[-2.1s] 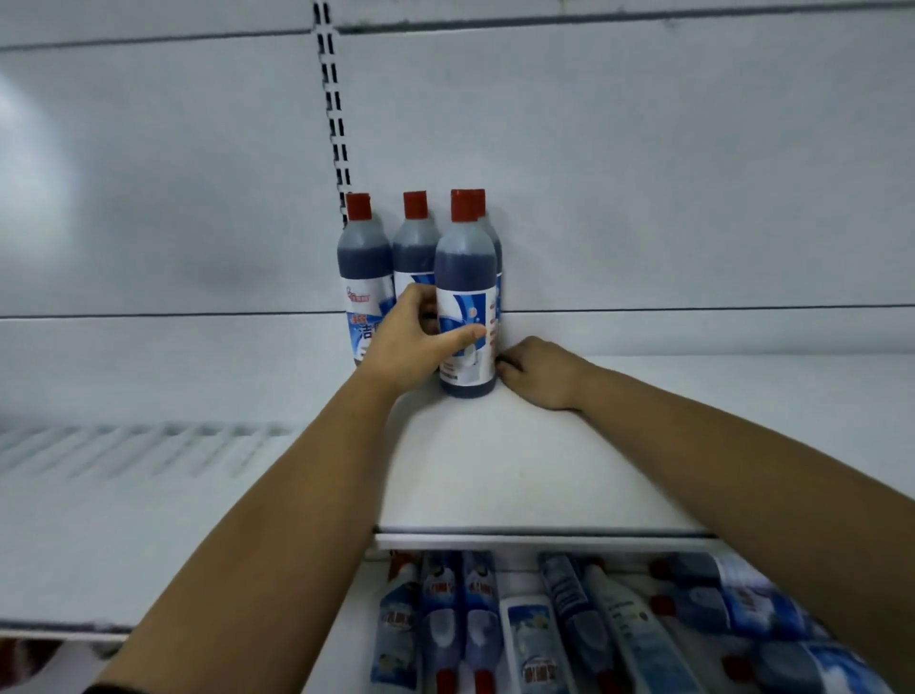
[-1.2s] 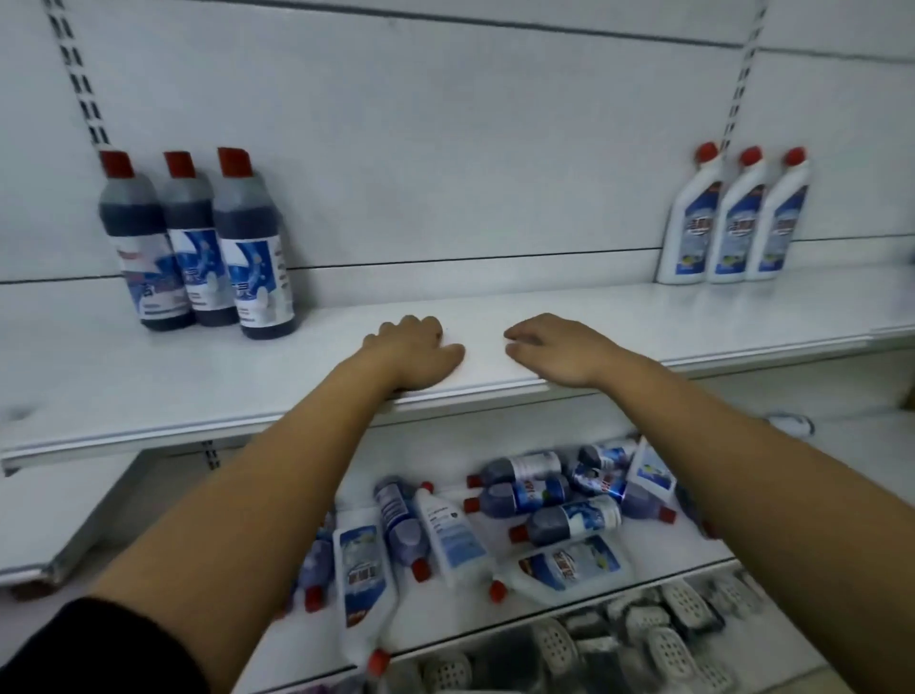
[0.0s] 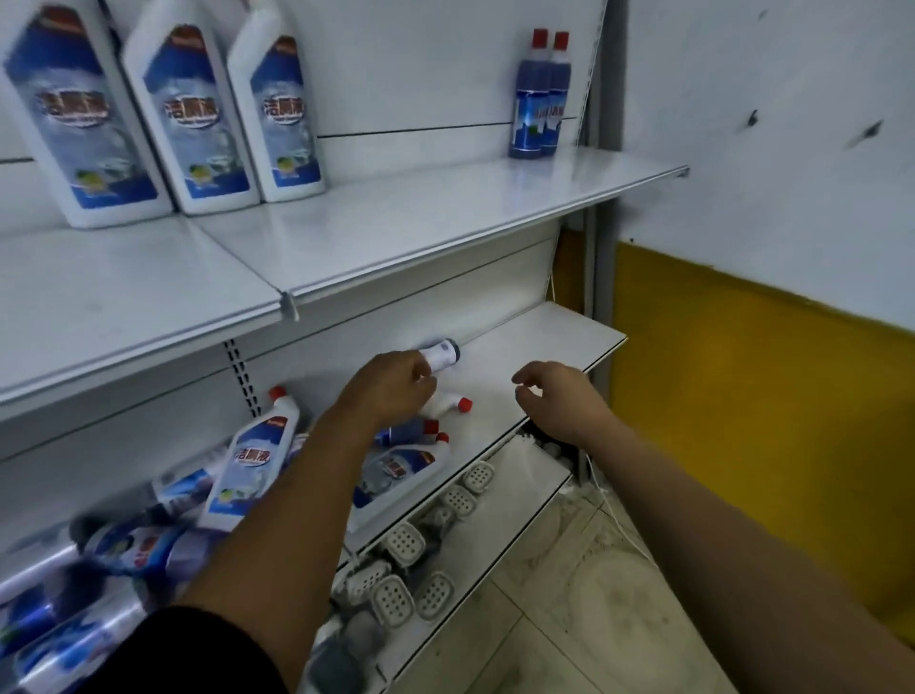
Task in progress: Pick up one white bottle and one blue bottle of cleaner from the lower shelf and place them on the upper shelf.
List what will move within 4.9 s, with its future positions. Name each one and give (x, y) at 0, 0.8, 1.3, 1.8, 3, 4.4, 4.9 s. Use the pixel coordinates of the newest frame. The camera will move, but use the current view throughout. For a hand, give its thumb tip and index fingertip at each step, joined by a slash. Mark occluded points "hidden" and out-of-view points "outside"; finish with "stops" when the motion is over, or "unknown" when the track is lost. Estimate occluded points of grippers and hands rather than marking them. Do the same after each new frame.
white angled-neck cleaner bottle: (437, 406) (437, 406) (401, 399) (420, 349) (611, 241) (345, 125) (289, 108)
blue cleaner bottle with white label: (433, 356) (433, 356) (411, 366) (458, 351) (659, 234) (505, 118) (492, 117)
left hand: (429, 379)/(428, 378) (451, 390)/(436, 379) (424, 404)/(420, 378) (434, 346)/(416, 332) (635, 204)/(612, 215) (392, 77)/(341, 48) (340, 90)/(267, 61)
right hand: (519, 386)/(514, 376) (493, 341)/(483, 338) (432, 376)/(411, 353) (458, 353)/(456, 343) (671, 237)/(630, 236) (492, 136)/(491, 97) (469, 141)/(487, 98)

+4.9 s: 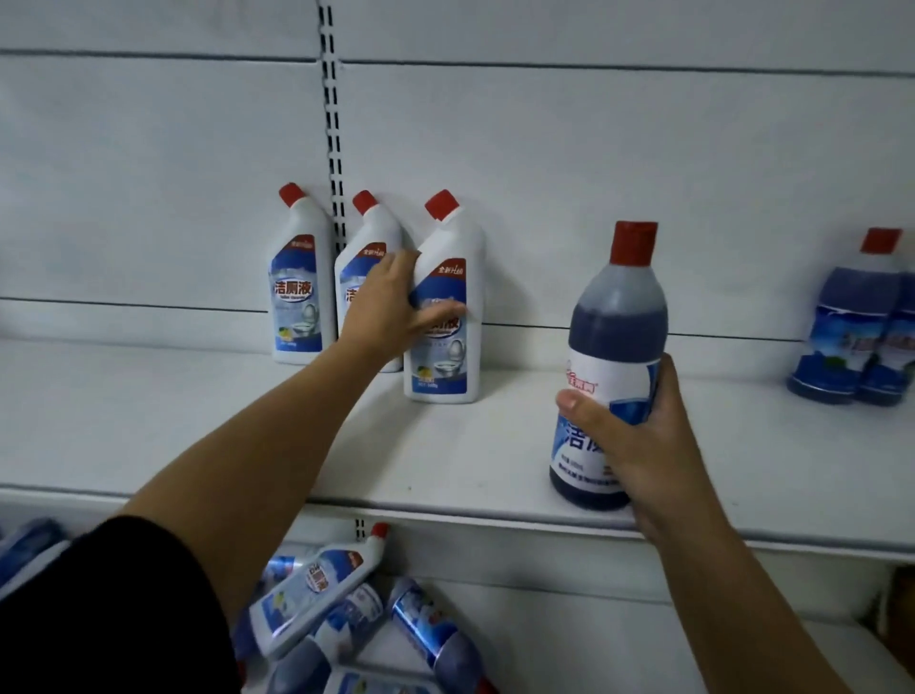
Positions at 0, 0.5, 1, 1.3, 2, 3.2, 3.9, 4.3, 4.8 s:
white angled-neck cleaner bottle: (445, 303) (440, 299) (426, 315) stops
blue cleaner bottle with white label: (612, 369) (615, 367) (588, 365) (417, 354) outside outside outside outside outside
left hand: (465, 301)/(423, 270) (439, 354)/(400, 286) (348, 445)/(343, 426) (202, 441)/(206, 428) outside outside outside outside outside
right hand: (561, 391)/(620, 342) (565, 399)/(615, 346) (533, 393)/(595, 347) (354, 380)/(422, 330) outside outside outside outside outside

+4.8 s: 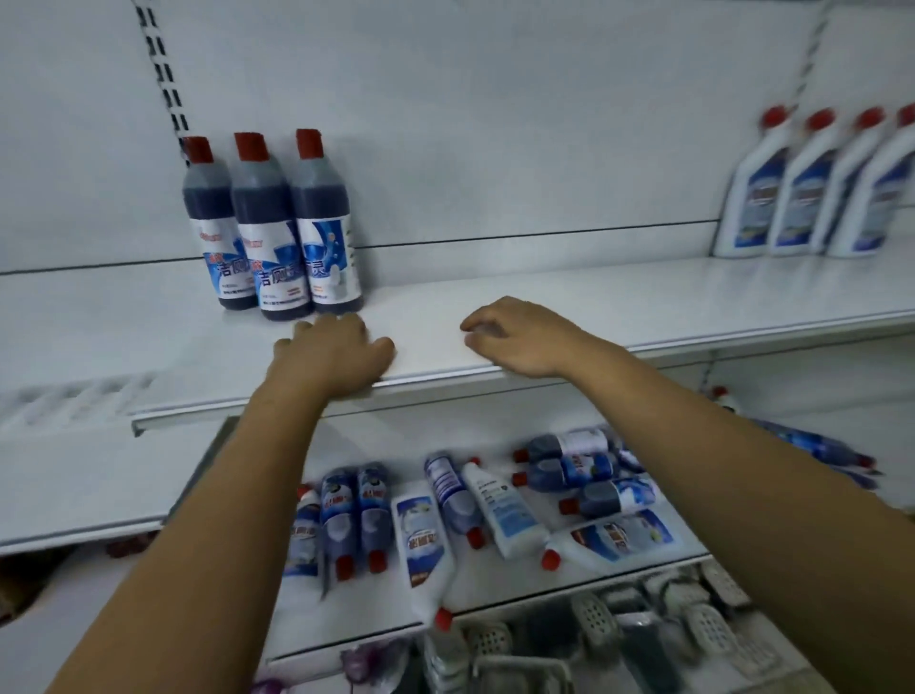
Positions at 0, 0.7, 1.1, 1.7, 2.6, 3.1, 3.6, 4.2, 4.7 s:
white angled-neck cleaner bottle: (821, 485) (821, 485) (821, 485) (821, 485) (823, 483) (810, 432) (823, 434) (904, 422) (900, 469)
blue cleaner bottle with blue cartoon label: (815, 445) (815, 445) (815, 445) (815, 445) (856, 418) (886, 416) (872, 423) outside outside
left hand: (382, 343)/(356, 332) outside/(900, 350) outside/(912, 397) (870, 441)/(840, 434) (844, 492)/(795, 467) (853, 444)/(804, 432) (861, 442)/(815, 432) outside/(907, 420) outside/(894, 463)
right hand: (466, 335)/(459, 327) outside outside outside/(914, 414) (866, 419)/(862, 406) (883, 420)/(869, 389) (867, 421)/(849, 427) outside outside

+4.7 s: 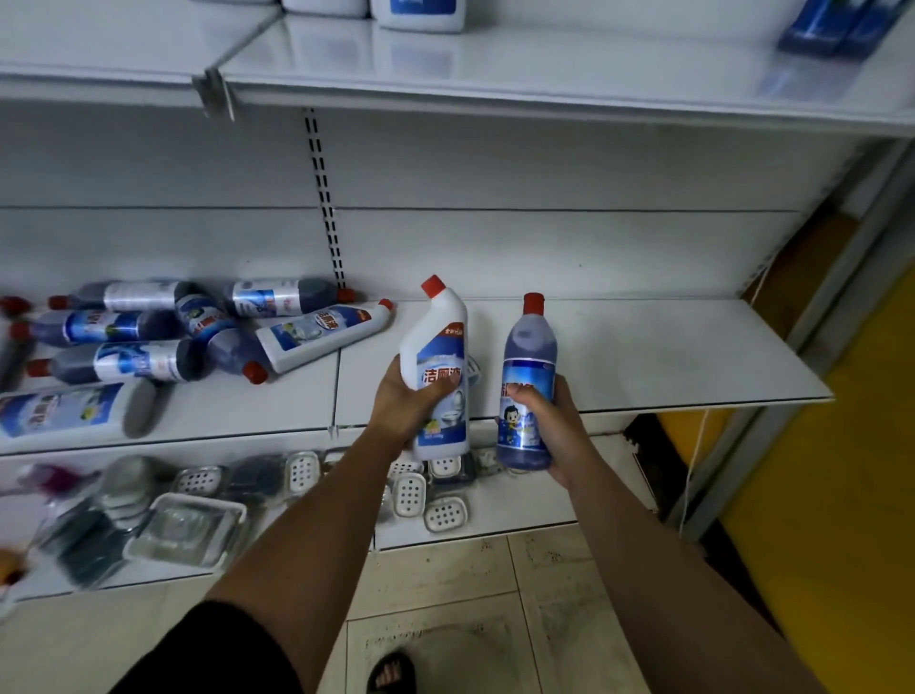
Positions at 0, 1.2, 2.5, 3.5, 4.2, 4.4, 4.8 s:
white angled-neck cleaner bottle: (436, 372) (459, 320) outside outside outside outside outside
blue cleaner bottle with blue cartoon label: (526, 384) (573, 331) outside outside outside stops
left hand: (458, 379)/(436, 364) (476, 319)/(457, 318) outside outside outside outside outside
right hand: (504, 392)/(521, 383) (550, 349)/(555, 323) outside outside (786, 55)/(774, 52) (798, 67)/(767, 58) (684, 69)/(649, 58)

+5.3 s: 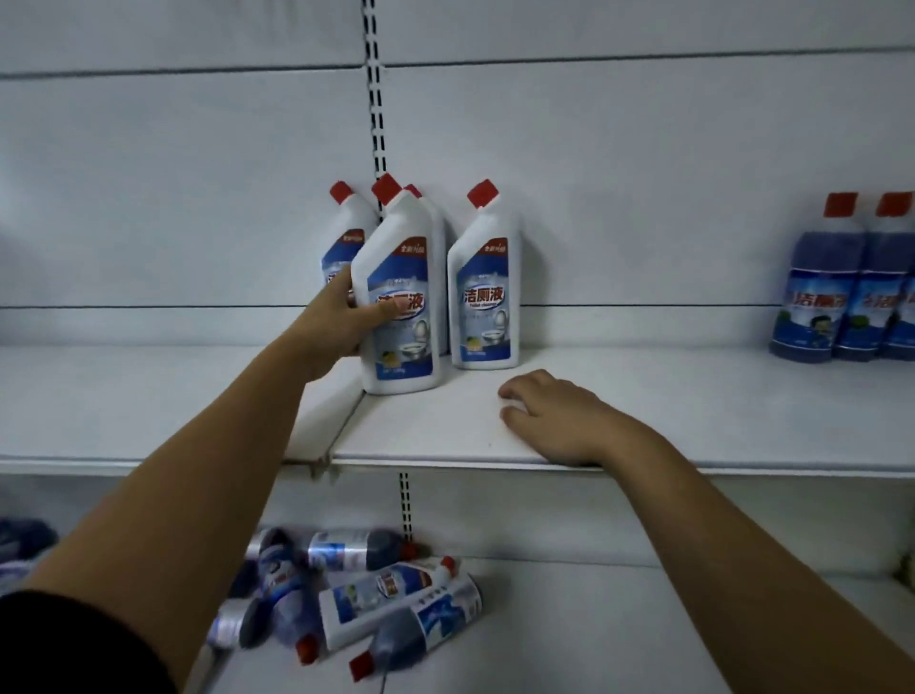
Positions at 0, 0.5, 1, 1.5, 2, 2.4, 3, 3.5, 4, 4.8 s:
white angled-neck cleaner bottle: (396, 291) (416, 283) stops
white angled-neck cleaner bottle: (383, 597) (383, 597) (383, 597) (383, 597) (383, 597) (396, 594) (409, 589) (427, 635) (357, 586) (151, 369)
blue cleaner bottle with white label: (420, 625) (420, 625) (420, 625) (420, 625) (420, 625) (409, 637) (494, 628) outside outside (225, 431)
left hand: (411, 303)/(393, 275) (415, 307)/(400, 277) (408, 379)/(382, 379) (366, 458)/(358, 429) (310, 560)/(320, 538) (383, 588)/(375, 582) (417, 594)/(385, 581) (435, 677)/(402, 648) outside/(308, 627) (52, 403)/(65, 360)
right hand: (501, 405)/(498, 387) (502, 405)/(499, 386) (503, 404)/(507, 390) (546, 472)/(542, 441) (473, 593)/(466, 556) (434, 644)/(415, 587) (463, 630)/(491, 625) (522, 678)/(518, 684) outside/(491, 664) (228, 435)/(266, 395)

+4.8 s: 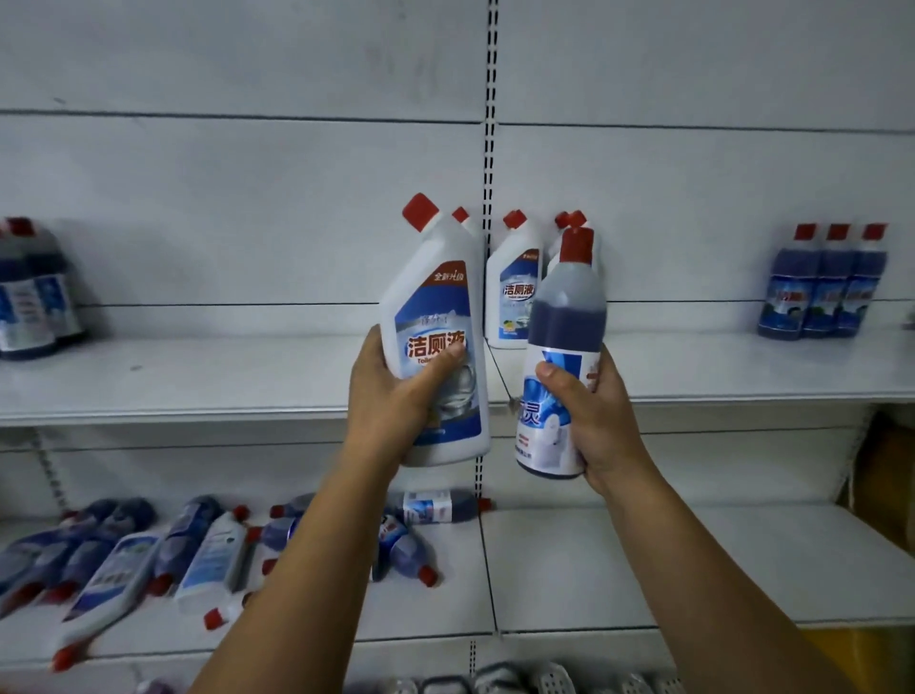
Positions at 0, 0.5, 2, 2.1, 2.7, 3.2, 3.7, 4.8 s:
white angled-neck cleaner bottle: (435, 338) (459, 299) (464, 281) (464, 281) (464, 281) hidden hidden hidden
blue cleaner bottle with white label: (562, 358) (565, 317) (531, 309) (501, 306) (119, 324) outside outside outside
left hand: (457, 347)/(421, 328) (479, 309)/(454, 286) (447, 367)/(426, 356) (427, 372)/(412, 361) (114, 415)/(114, 410) outside outside outside
right hand: (539, 366)/(557, 344) (542, 321)/(566, 300) (504, 322)/(533, 293) (475, 321)/(504, 291) (95, 345)/(152, 306) outside outside outside

